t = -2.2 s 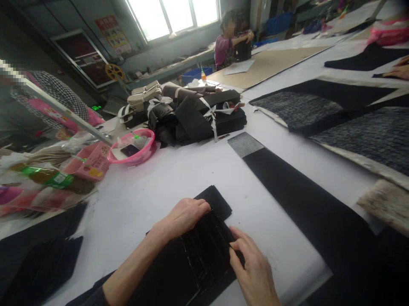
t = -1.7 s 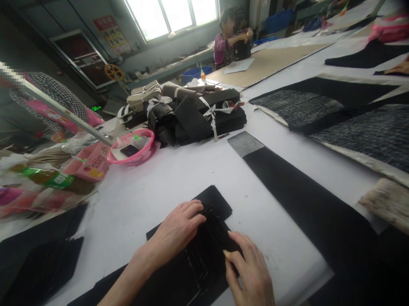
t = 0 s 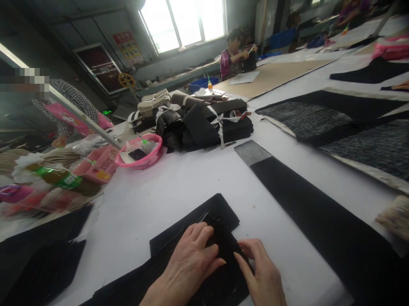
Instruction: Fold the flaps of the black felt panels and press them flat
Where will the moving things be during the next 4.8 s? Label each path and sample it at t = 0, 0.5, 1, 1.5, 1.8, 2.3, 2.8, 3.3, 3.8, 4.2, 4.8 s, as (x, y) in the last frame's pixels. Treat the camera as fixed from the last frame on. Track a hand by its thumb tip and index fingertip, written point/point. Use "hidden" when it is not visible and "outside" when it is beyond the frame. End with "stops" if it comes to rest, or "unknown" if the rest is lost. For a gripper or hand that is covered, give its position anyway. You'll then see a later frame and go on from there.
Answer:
stack of black felt panels with flaps: (204, 279) (202, 276) (203, 278) (202, 273) (202, 271) (202, 274) (203, 276) (204, 274) (207, 279) (194, 284) outside
left hand: (225, 258)/(215, 256) (219, 233)/(224, 233) (218, 245)/(213, 252) (213, 235)/(212, 241) (209, 231)/(213, 237) (218, 238)/(220, 236) (227, 246)/(226, 251) (222, 240)/(227, 247) (227, 259)/(229, 255) (200, 245)/(206, 230) outside/(184, 296)
right hand: (241, 254)/(239, 250) (238, 247)/(241, 250) (235, 256)/(229, 252) (233, 252)/(229, 259) (235, 249)/(231, 257) (235, 247)/(233, 256) (235, 251)/(231, 257) (248, 269)/(240, 270) (262, 283)/(254, 267) (267, 276)/(261, 259) (216, 304)/(207, 295)

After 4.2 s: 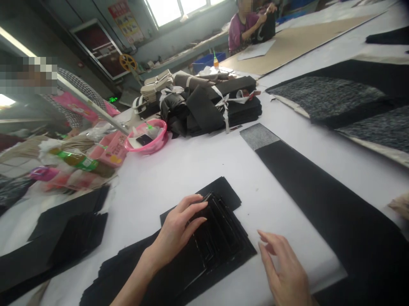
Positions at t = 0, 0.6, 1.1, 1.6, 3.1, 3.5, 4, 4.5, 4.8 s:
stack of black felt panels with flaps: (195, 249) (169, 265) (169, 259) (170, 256) (169, 254) (171, 266) (171, 273) (171, 268) (171, 265)
left hand: (201, 219)/(207, 207) (193, 277)/(188, 258) (184, 275)/(189, 268) (185, 276)/(193, 268) (187, 267)/(194, 262) (195, 234)/(196, 236) (196, 241)/(192, 247) (187, 231)/(188, 237) (184, 227)/(190, 231)
right hand: (263, 247)/(258, 234) (214, 265)/(207, 258) (209, 256)/(213, 252) (209, 254)/(213, 252) (209, 255)/(215, 256) (209, 259)/(214, 261) (202, 244)/(202, 249) (204, 243)/(203, 255) (205, 242)/(205, 254)

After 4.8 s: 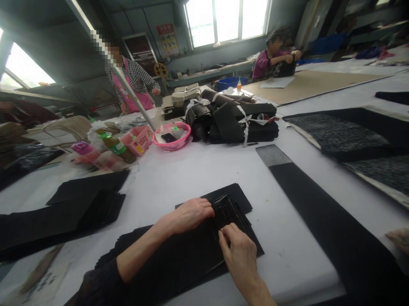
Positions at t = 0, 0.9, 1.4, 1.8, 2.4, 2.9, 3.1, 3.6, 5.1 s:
left hand: (208, 216)/(213, 221) (213, 220)/(215, 224) (209, 212)/(208, 216) (208, 211)/(209, 216) (225, 216)/(229, 216) (226, 222)/(226, 224) (226, 215)/(225, 219) (226, 218)/(224, 220) (220, 203)/(221, 204)
right hand: (224, 232)/(224, 242) (225, 232)/(223, 243) (226, 237)/(225, 248) (227, 243)/(230, 254) (233, 232)/(233, 235) (234, 229)/(232, 238) (234, 230)/(233, 239) (229, 224)/(229, 230) (236, 238)/(235, 246)

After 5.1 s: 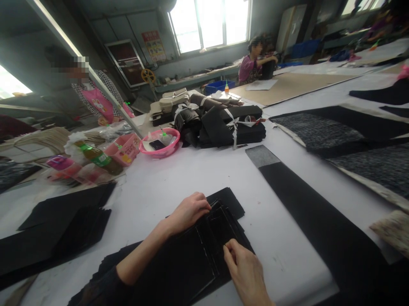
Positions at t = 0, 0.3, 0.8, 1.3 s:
left hand: (210, 211)/(211, 212) (218, 226)/(218, 221) (218, 219)/(212, 221) (219, 216)/(215, 216)
right hand: (229, 247)/(228, 256) (228, 246)/(228, 256) (231, 256)/(231, 265) (237, 248)/(234, 246)

